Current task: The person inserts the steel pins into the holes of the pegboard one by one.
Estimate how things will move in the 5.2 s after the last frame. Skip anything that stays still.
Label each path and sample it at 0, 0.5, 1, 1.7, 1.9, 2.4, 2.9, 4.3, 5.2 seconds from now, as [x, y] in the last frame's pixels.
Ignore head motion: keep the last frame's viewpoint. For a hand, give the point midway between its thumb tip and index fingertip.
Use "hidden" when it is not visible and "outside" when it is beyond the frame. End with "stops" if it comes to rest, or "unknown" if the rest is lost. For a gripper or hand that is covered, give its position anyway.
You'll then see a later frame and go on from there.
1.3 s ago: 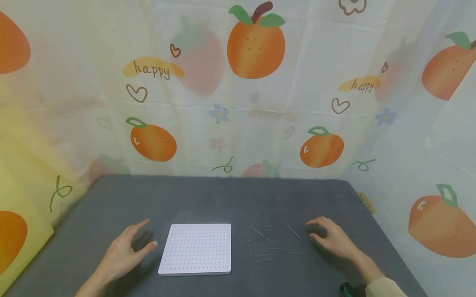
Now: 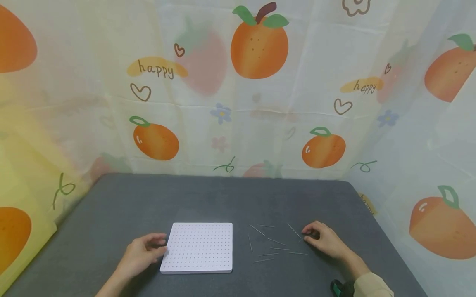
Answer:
thin steel pin: [305, 236] [304, 237] [305, 237] [305, 236] [307, 233] [302, 223] [288, 220] [225, 237] [198, 239]
right hand: [298, 235] [299, 238] [299, 238] [300, 236] [302, 233] [297, 223] [283, 220] [222, 232] [196, 234]

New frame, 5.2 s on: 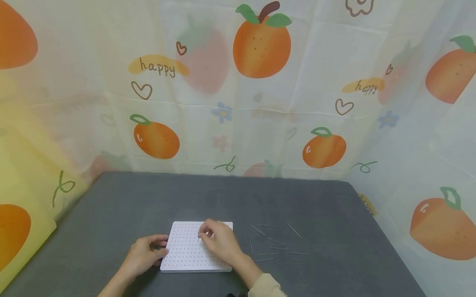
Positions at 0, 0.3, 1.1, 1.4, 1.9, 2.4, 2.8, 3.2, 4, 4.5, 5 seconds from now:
thin steel pin: [199, 238] [191, 239] [183, 240] stops
right hand: [197, 233] [189, 235] [181, 237] [180, 236] [179, 239] [184, 234] [196, 231] [214, 224] [258, 215] [282, 215] [291, 223]

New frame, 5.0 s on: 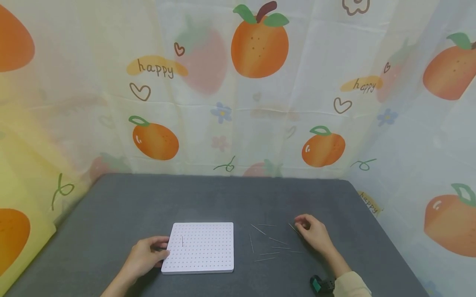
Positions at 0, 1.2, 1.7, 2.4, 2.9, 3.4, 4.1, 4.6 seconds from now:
thin steel pin: [294, 229] [293, 228] [293, 228] [293, 228] [291, 222] [282, 213] [266, 210] [248, 215]
right hand: [291, 222] [289, 228] [290, 229] [290, 228] [288, 221] [279, 214] [262, 211] [244, 213]

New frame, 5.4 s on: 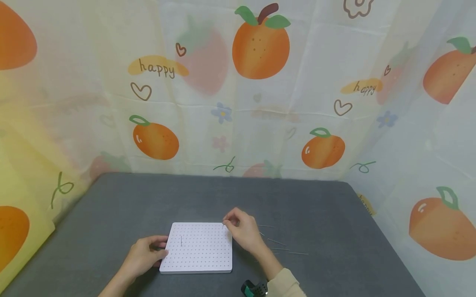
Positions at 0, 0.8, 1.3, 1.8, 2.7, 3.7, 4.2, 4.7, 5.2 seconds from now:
thin steel pin: [224, 224] [202, 231] [192, 235] stops
right hand: [221, 221] [200, 226] [190, 231] [188, 233] [188, 236] [204, 230] [226, 224] [243, 220] [256, 217]

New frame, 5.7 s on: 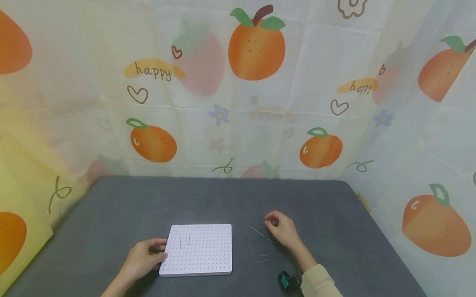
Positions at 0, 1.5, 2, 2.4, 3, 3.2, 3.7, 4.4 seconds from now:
thin steel pin: [264, 227] [263, 226] [263, 226] [264, 223] [256, 217] [252, 216] [238, 221] [216, 233]
right hand: [261, 220] [260, 226] [260, 226] [261, 222] [252, 215] [247, 214] [234, 219] [213, 228]

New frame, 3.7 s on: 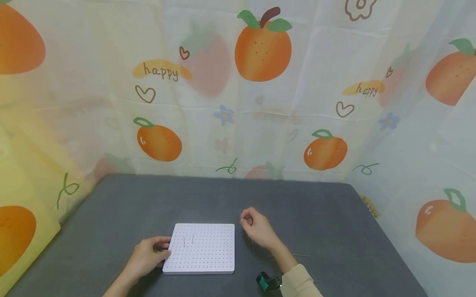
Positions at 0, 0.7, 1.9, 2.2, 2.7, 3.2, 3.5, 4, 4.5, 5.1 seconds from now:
thin steel pin: [241, 221] [219, 232] [194, 241] stops
right hand: [238, 219] [217, 228] [192, 238] [191, 239] [190, 240] [190, 241] [192, 242] [208, 237] [224, 234] [251, 229]

